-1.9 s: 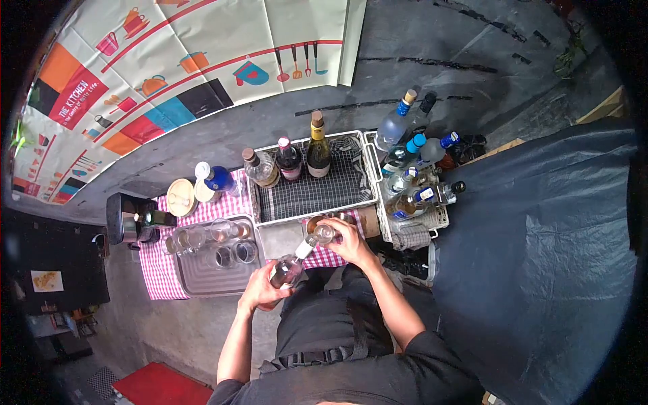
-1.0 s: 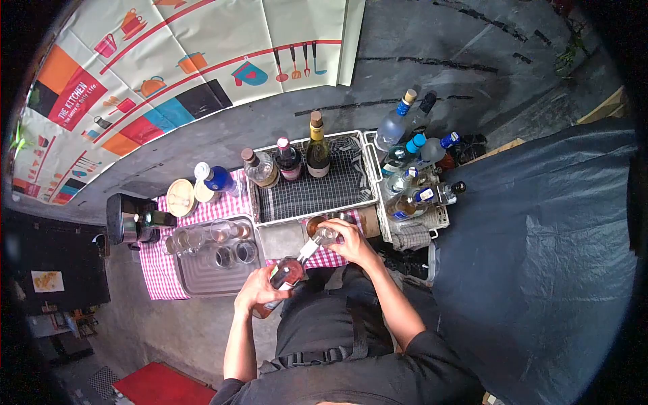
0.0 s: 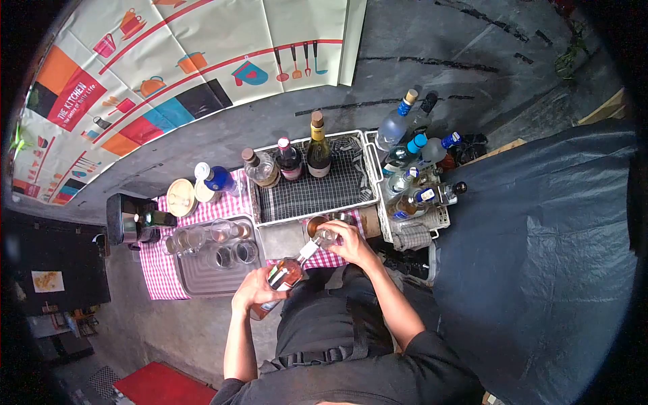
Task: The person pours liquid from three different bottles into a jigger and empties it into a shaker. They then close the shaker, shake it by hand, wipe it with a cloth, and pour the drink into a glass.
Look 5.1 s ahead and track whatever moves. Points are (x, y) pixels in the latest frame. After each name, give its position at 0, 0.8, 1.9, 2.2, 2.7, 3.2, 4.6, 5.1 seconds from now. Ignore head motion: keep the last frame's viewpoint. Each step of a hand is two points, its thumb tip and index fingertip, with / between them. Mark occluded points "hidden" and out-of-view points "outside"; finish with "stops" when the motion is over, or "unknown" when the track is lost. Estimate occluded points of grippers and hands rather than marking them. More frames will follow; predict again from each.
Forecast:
left hand: (288, 296)/(276, 272) (305, 289)/(291, 264) (294, 292)/(283, 267) (291, 296)/(279, 271) (290, 295)/(276, 270) (299, 290)/(288, 264) (299, 292)/(288, 267) (294, 295)/(283, 272)

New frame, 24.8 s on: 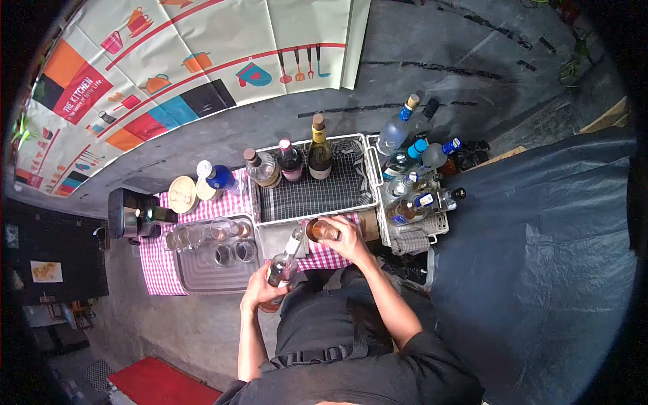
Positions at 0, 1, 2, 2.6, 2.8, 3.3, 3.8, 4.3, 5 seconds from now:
clear bottle of rosé-colored drink: (280, 272) (279, 271) (262, 272) (252, 283) (253, 282) (250, 277) (255, 270) (267, 268) (294, 285)
clear shot glass (jigger): (326, 231) (323, 230) (290, 225) (275, 240) (266, 220) (275, 201) stops
white bottle cap: hidden hidden (348, 233) (348, 233) (348, 233) (348, 233) (350, 233) (355, 234) (309, 275)
left hand: (289, 290)/(278, 263) (288, 289)/(279, 265) (278, 286)/(262, 268) (266, 295)/(251, 280) (266, 295)/(252, 280) (265, 289)/(249, 276) (270, 285)/(256, 269) (280, 285)/(266, 265) (299, 304)/(289, 273)
right hand: (323, 242)/(321, 219) (321, 240)/(321, 215) (290, 236)/(284, 216) (280, 247)/(271, 231) (268, 229)/(263, 208) (277, 211)/(277, 186) (348, 242)/(357, 225) (350, 239)/(356, 228) (327, 274)/(314, 260)

